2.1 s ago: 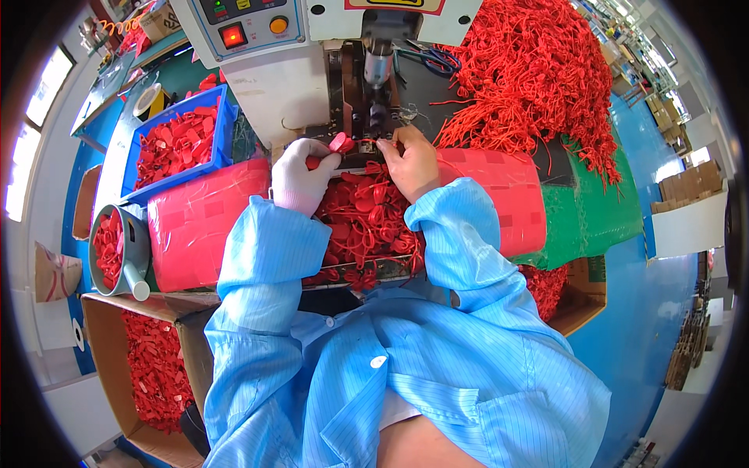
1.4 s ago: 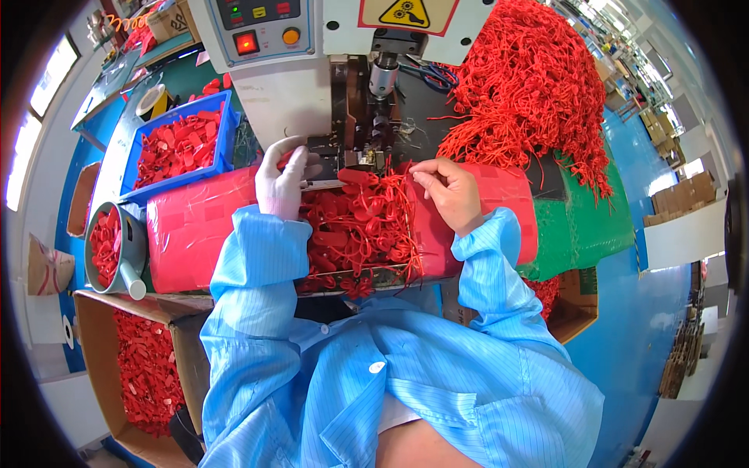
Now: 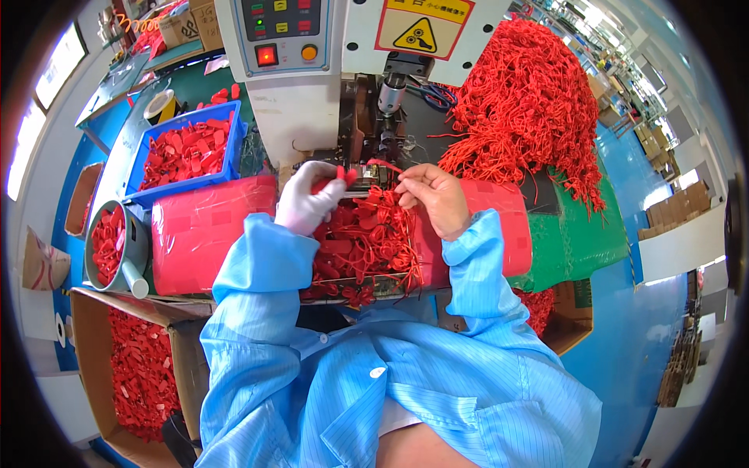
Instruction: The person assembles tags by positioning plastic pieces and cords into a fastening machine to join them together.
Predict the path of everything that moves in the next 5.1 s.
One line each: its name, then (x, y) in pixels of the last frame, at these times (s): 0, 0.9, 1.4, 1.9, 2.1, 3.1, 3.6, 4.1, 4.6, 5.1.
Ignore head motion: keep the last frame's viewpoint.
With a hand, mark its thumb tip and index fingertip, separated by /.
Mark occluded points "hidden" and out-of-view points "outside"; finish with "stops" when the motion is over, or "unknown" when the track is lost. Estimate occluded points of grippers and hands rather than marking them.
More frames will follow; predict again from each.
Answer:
red plastic tag: (346, 175) (374, 195) (329, 188) (286, 182) (316, 182) (354, 183) (341, 185) (338, 179) (366, 192) (365, 194)
left hand: (344, 192)/(341, 175) (359, 209)/(357, 201) (348, 209)/(345, 202) (287, 162)/(290, 162) (311, 164)/(316, 162) (356, 193)/(356, 185) (332, 184)/(338, 186) (326, 185)/(331, 182) (349, 201)/(355, 197) (351, 200)/(358, 196)
right hand: (407, 183)/(402, 178) (376, 203)/(372, 201) (407, 196)/(403, 191) (494, 161)/(490, 160) (495, 150)/(492, 147) (378, 196)/(375, 197) (367, 186)/(367, 180) (361, 184)/(360, 177) (381, 194)/(378, 187) (383, 193)/(379, 185)

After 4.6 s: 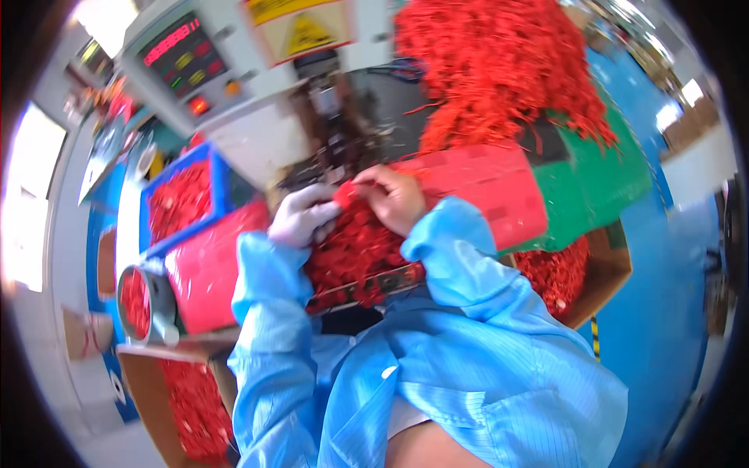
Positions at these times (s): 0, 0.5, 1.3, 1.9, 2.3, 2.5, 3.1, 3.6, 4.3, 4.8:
red plastic tag: (345, 194) (344, 196) (347, 194) (327, 179) (320, 173) (320, 174) hidden hidden hidden hidden
red cord: hidden (356, 190) (353, 175) (351, 165) (346, 165) (343, 167) hidden hidden hidden hidden
left hand: (330, 208)/(337, 202) (331, 208)/(338, 201) (335, 206)/(338, 197) (331, 191)/(322, 170) (321, 186)/(311, 169) (320, 187)/(309, 170) (275, 187)/(274, 172) (284, 182)/(274, 168) (269, 187)/(267, 188) (247, 189)/(247, 192)
right hand: (358, 193)/(353, 187) (360, 191)/(354, 184) (360, 190)/(350, 183) (364, 162)/(361, 163) (361, 166)/(365, 168) (357, 167)/(366, 171) (402, 166)/(394, 161) (400, 117)/(402, 110) (463, 289)/(459, 284) (426, 297)/(427, 280)

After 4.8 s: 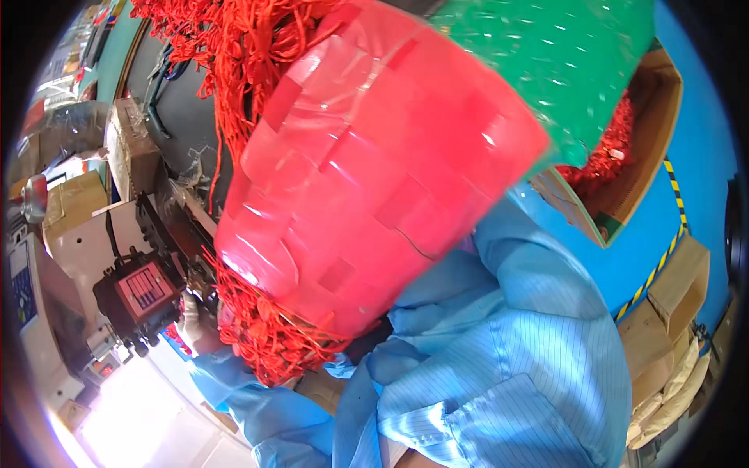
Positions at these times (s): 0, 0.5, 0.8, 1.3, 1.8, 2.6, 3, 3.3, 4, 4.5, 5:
red plastic tag: hidden hidden hidden hidden hidden hidden hidden hidden (188, 293) (218, 283) (216, 284)
red cord: hidden hidden hidden hidden hidden hidden hidden hidden (243, 151) (231, 258) (216, 280)
left hand: (190, 293)/(194, 289) (200, 309)/(206, 301) (195, 309)/(204, 301) (202, 316)/(207, 307) (214, 329)/(216, 321) (223, 309)/(219, 301) (211, 293)/(203, 285) (190, 284)/(194, 276) (188, 293)/(184, 286) (231, 299)/(218, 276) (227, 302)/(224, 279)
right hand: (434, 244)/(424, 225) (396, 195)/(386, 203) (397, 156)/(404, 171) (341, 164)/(347, 172) (342, 159)/(349, 165) (360, 154)/(369, 158) (313, 124)/(310, 136) (339, 199)/(330, 212) (251, 124)/(242, 120) (215, 233)/(203, 231) (225, 282)/(231, 282)

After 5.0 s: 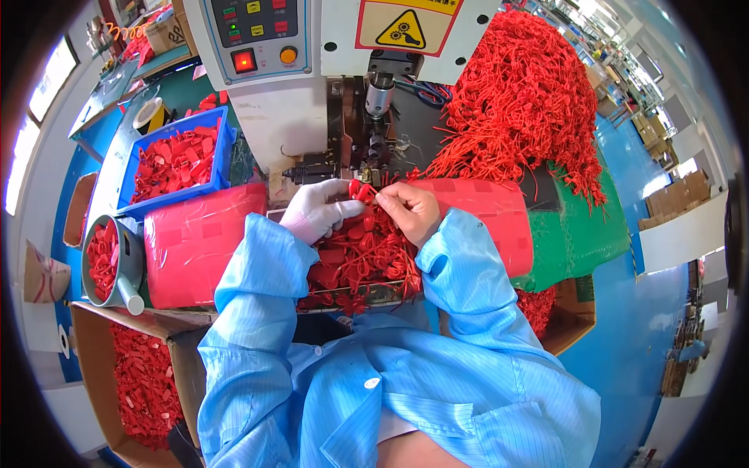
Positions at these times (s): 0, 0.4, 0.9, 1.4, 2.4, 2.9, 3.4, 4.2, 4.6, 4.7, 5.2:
red plastic tag: (359, 191) (360, 190) (359, 191) (363, 193) (336, 171) (337, 182) hidden hidden hidden hidden hidden
red cord: (373, 191) (373, 193) (374, 192) (374, 192) (361, 170) (374, 182) hidden hidden hidden hidden hidden
red plastic tag: hidden hidden hidden hidden hidden hidden hidden hidden (180, 150) (174, 143) (280, 153)
left hand: (357, 206)/(357, 196) (357, 207)/(354, 195) (359, 205)/(354, 189) (360, 212)/(356, 192) (336, 188)/(328, 165) (331, 201)/(329, 177) (292, 253)/(295, 229) (202, 165)/(188, 146) (189, 146)/(185, 138) (185, 136)/(180, 131) (265, 160)/(274, 151)
right hand: (382, 199)/(379, 203) (380, 201)/(378, 206) (386, 194)/(382, 196) (380, 198)/(377, 199) (378, 174)/(383, 178) (400, 185)/(405, 181) (469, 179)/(461, 165) (409, 150)/(409, 148) (415, 146)/(415, 142) (423, 143)/(422, 139) (406, 167)/(403, 156)

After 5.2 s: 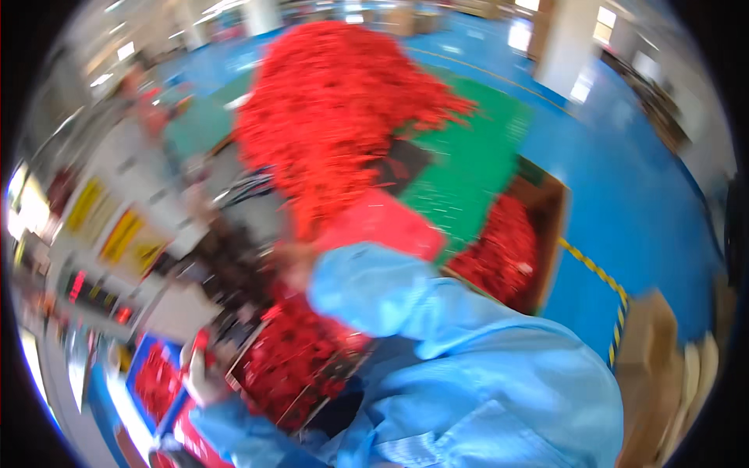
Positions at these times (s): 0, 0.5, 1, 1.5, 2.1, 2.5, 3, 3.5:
red cord: (274, 260) (271, 284) (269, 311) (266, 314) (270, 309) hidden hidden hidden
red plastic tag: (201, 340) (232, 333) (266, 324) (265, 327) (265, 321) (282, 302) (282, 293) (280, 304)
left hand: (197, 355)/(197, 343) (253, 318)/(252, 305) (265, 340)/(262, 332) (266, 342)/(264, 334) (263, 338)/(260, 331) (280, 323)/(275, 322) (283, 306)/(268, 300) (282, 318)/(263, 308)
right hand: (281, 269)/(270, 264) (260, 311)/(253, 309) (276, 309)/(268, 306) (274, 312)/(264, 309) (275, 311)/(264, 309) (289, 297)/(271, 296) (286, 278)/(280, 273) (285, 289)/(283, 285)

